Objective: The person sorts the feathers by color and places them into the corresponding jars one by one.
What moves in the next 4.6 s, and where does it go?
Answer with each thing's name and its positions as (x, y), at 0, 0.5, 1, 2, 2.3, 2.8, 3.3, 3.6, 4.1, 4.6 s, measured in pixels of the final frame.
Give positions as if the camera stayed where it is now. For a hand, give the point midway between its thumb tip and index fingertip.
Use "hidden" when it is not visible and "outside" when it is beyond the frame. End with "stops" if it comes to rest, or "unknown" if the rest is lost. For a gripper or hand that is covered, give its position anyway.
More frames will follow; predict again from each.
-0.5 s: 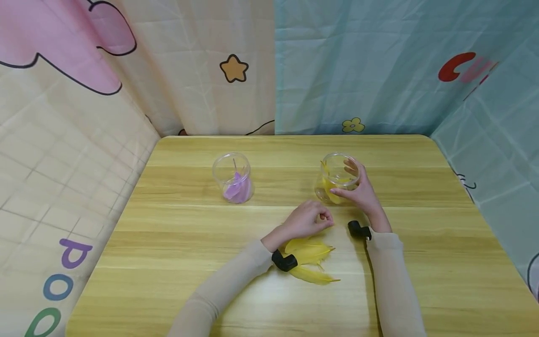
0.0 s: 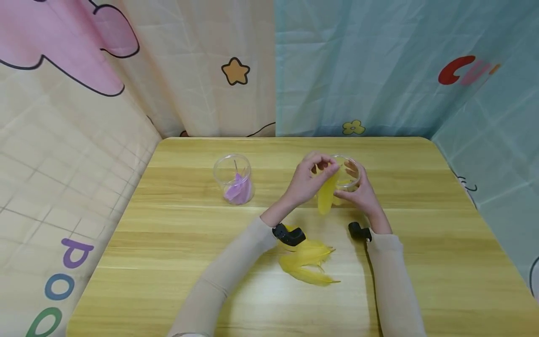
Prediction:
yellow feather: (326, 194) (339, 153) (327, 169) stops
yellow feather: (307, 256) (307, 256) (307, 256) (307, 256) (308, 261) (306, 263) (314, 264) (317, 245) (335, 164) (340, 168)
left hand: (337, 167) (337, 128) (329, 151) (333, 255) (331, 258) (331, 257) (336, 243) (338, 215) (336, 134) (347, 154)

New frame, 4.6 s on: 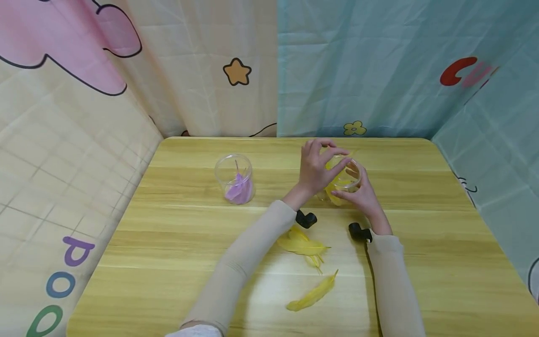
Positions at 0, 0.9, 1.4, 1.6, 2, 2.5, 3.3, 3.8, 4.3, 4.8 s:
yellow feather: (341, 168) (356, 170) stops
yellow feather: (313, 295) (313, 295) (326, 268) (325, 259) (322, 229) (339, 164) (336, 183) hidden hidden hidden
left hand: (347, 155) (334, 274) (327, 272) (330, 266) (339, 223) (340, 149) (328, 175) (325, 241) (324, 251) (332, 228)

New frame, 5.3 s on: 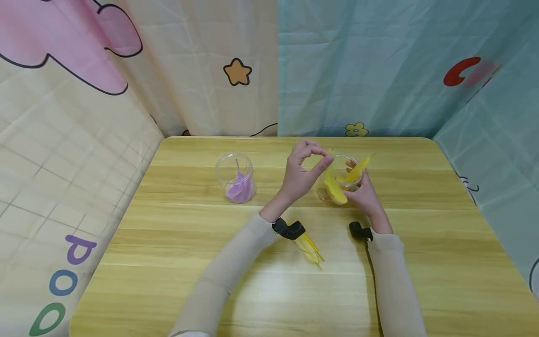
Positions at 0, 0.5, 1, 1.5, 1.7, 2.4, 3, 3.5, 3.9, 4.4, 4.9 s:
yellow feather: (334, 187) (337, 175) (340, 177) hidden hidden hidden hidden hidden hidden hidden hidden
yellow feather: (308, 252) (308, 252) (308, 252) (308, 252) (308, 252) (312, 248) (320, 199) (340, 166) (340, 175) (341, 181) (341, 181)
left hand: (330, 159) (341, 157) (330, 177) (321, 252) (318, 267) (319, 265) (334, 211) (338, 151) (338, 163) (330, 209) (324, 252)

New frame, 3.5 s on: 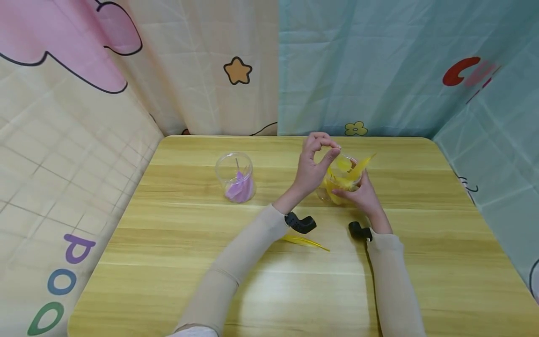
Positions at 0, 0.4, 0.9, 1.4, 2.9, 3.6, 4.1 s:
yellow feather: (341, 167) (340, 176) (341, 181) stops
yellow feather: (303, 242) (303, 242) (303, 242) (321, 248) (337, 161) (333, 174) (333, 174)
left hand: (338, 151) (338, 164) (330, 209) (324, 252) (338, 147) (327, 152) (302, 165)

